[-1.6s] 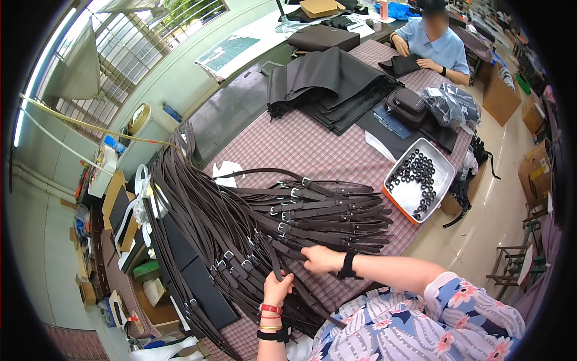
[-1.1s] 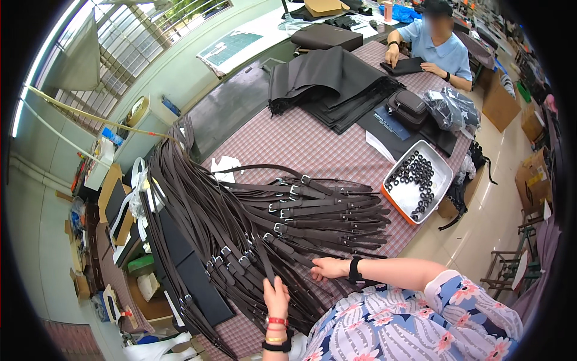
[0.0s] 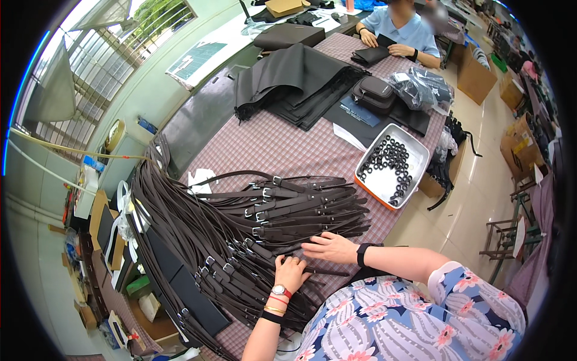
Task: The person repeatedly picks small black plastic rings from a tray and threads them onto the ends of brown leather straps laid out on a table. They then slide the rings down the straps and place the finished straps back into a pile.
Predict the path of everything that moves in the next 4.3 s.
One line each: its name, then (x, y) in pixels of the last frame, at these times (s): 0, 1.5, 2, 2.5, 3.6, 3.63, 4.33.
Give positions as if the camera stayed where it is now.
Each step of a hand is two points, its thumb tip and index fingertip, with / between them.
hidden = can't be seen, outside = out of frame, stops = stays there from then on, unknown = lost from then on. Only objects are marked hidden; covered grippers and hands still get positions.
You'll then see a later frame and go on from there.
brown leather strap with buckle: (269, 255) (267, 252) (303, 219) (275, 248) (274, 254) stops
small black plastic ring: hidden (394, 187) (363, 201) (333, 233) (330, 242) (331, 242) (325, 251)
left hand: (310, 273)/(303, 266) (310, 254)/(310, 255) (314, 264)/(311, 262) (302, 250)/(305, 252) (318, 253)/(319, 255) stops
right hand: (321, 256)/(307, 253) (396, 188)/(396, 189) (365, 207)/(361, 197) (333, 242)/(330, 231) (332, 249)/(330, 239) (332, 250)/(330, 240) (330, 255)/(324, 246)

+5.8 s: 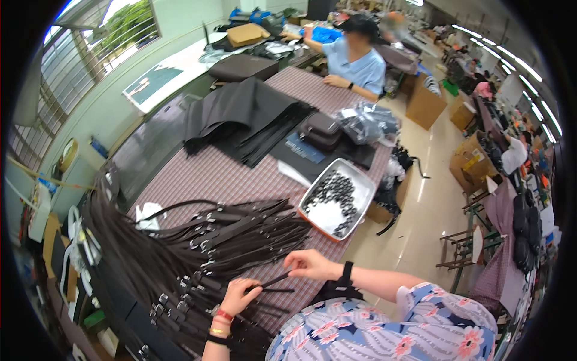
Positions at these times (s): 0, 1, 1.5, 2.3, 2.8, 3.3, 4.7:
brown leather strap with buckle: (222, 288) (211, 284) (224, 280) (230, 279) (230, 279) (230, 279) hidden
brown leather strap with buckle: hidden hidden hidden (228, 291) (224, 290) (221, 289) (216, 284)
small black plastic ring: (289, 272) (255, 284) (265, 283) hidden hidden hidden hidden
small black plastic ring: hidden hidden hidden (333, 226) (297, 268) (275, 282) (250, 283)
right hand: (290, 275)/(286, 267) (258, 290)/(254, 281) (269, 289)/(270, 282) (338, 230)/(336, 224) (297, 276)/(294, 266) (278, 288)/(278, 278) (256, 289)/(250, 282)

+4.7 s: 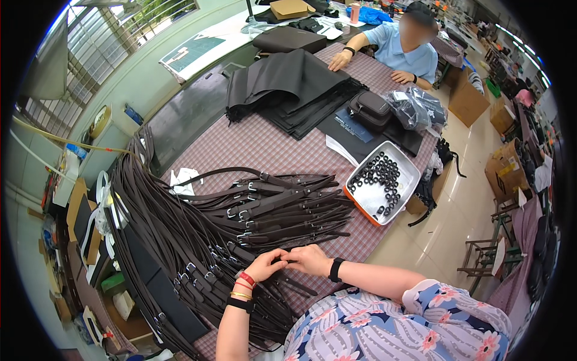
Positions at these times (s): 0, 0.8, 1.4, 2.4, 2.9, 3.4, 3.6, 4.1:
brown leather strap with buckle: (249, 258) (260, 258) (268, 248) hidden hidden hidden hidden hidden
brown leather strap with buckle: hidden hidden (271, 264) (298, 256) (297, 259) (285, 254) (280, 251) (270, 246)
small black plastic ring: hidden hidden (374, 210) (316, 252) (307, 256) hidden hidden hidden
left hand: (286, 264)/(288, 258) (285, 279)/(286, 272) (291, 270)/(291, 264) (299, 263)/(296, 258) (300, 266)/(298, 262) (299, 261)/(297, 258) (288, 262)/(287, 262) (279, 258)/(281, 255)
right hand: (288, 267)/(284, 258) (305, 264)/(292, 256) (375, 215)/(371, 209) (321, 260)/(315, 249) (313, 263)/(307, 252) (294, 266)/(299, 255) (298, 267)/(301, 255) (280, 266)/(281, 254)

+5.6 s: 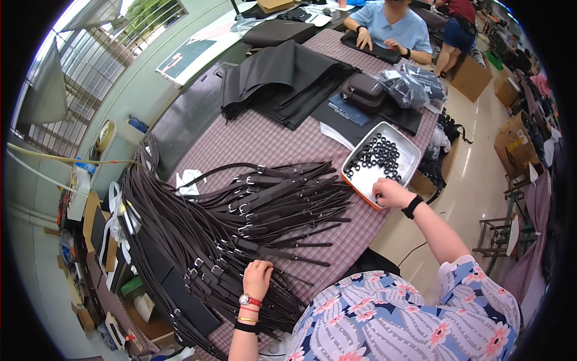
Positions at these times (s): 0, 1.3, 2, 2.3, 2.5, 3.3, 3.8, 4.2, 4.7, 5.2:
brown leather strap with buckle: (245, 263) (253, 254) (254, 252) (254, 250) (247, 250) (252, 247) (263, 244) (268, 242) hidden hidden
brown leather strap with buckle: hidden hidden hidden hidden hidden hidden hidden (262, 277) (269, 256) (262, 259)
small black plastic ring: (378, 196) (307, 249) (295, 253) (290, 252) (285, 254) (284, 253) hidden hidden hidden hidden
left hand: (273, 270)/(271, 267) (291, 260)/(289, 258) (290, 254)/(292, 259) (288, 251)/(289, 260) (281, 254)/(286, 256) (286, 257)/(289, 255) (282, 262)/(282, 248) (301, 289)/(302, 285) (302, 256)/(303, 255) (299, 256)/(298, 253)
right hand: (380, 199)/(374, 195) (312, 254)/(306, 245) (302, 254)/(306, 247) (292, 260)/(292, 251) (289, 260)/(286, 250) (284, 260)/(285, 252) (299, 249)/(298, 244) (303, 249)/(298, 243) (386, 191)/(385, 190) (329, 237)/(325, 235)

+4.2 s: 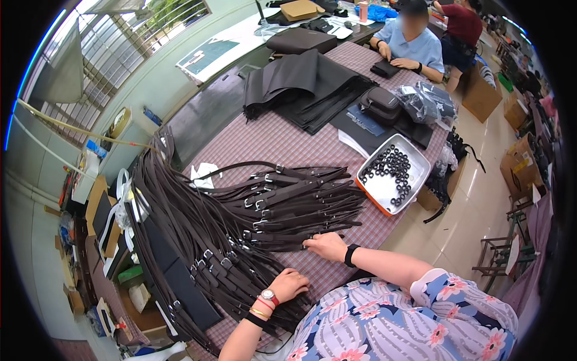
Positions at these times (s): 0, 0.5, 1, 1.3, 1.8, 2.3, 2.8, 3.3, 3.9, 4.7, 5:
brown leather strap with buckle: (269, 276) (278, 254) (273, 255) (269, 255) (271, 253) (264, 250) (261, 249) (261, 252) (283, 250) hidden hidden
brown leather strap with buckle: hidden hidden hidden hidden hidden hidden hidden hidden (263, 272) (272, 257) (271, 253)
small black plastic ring: hidden hidden (337, 236) (329, 241) (314, 253) (304, 252) (301, 252) (302, 255) hidden hidden hidden
small black plastic ring: hidden hidden hidden hidden hidden hidden hidden hidden hidden (373, 198) (329, 237)
left hand: (306, 290)/(307, 286) (311, 257)/(311, 256) (309, 255)/(308, 252) (309, 256)/(307, 253) (312, 255)/(312, 256) (301, 256)/(304, 254) (301, 254)/(303, 252) (302, 261)/(301, 261) (294, 289)/(295, 284) (299, 261)/(294, 258) (297, 253)/(296, 250)
right hand: (311, 251)/(307, 244) (393, 200)/(393, 200) (340, 237)/(336, 237) (332, 243)/(329, 242) (310, 262)/(317, 253) (307, 262)/(301, 249) (305, 260)/(297, 250) (306, 264)/(303, 255) (340, 242)/(336, 239) (376, 201)/(372, 197) (333, 241)/(328, 231)

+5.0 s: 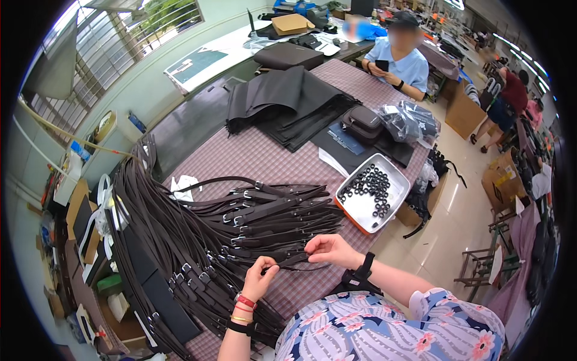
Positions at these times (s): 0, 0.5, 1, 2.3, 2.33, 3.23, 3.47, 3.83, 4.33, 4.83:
brown leather strap with buckle: (250, 268) (243, 267) (244, 264) (240, 271) (240, 270) (243, 269) (242, 267) (235, 270) (241, 269) (254, 269)
small black plastic ring: (307, 254) (299, 249) (293, 250) (285, 266) (285, 267) (283, 266) (278, 266) (276, 271) (280, 272) hidden
left hand: (275, 269)/(274, 266) (270, 266)/(269, 264) (267, 266)/(268, 266) (278, 271)/(278, 270) (278, 271)/(279, 270) (278, 272)/(278, 267) (277, 271)/(280, 267) (273, 274)/(277, 269) (280, 276)/(281, 270) (264, 297)/(268, 292)
right hand: (311, 258)/(306, 248) (304, 253)/(297, 244) (299, 255)/(291, 243) (292, 272)/(285, 263) (293, 272)/(286, 263) (301, 265)/(300, 257) (281, 276)/(278, 266) (280, 277)/(273, 269) (284, 278)/(285, 271) (299, 273)/(293, 270)

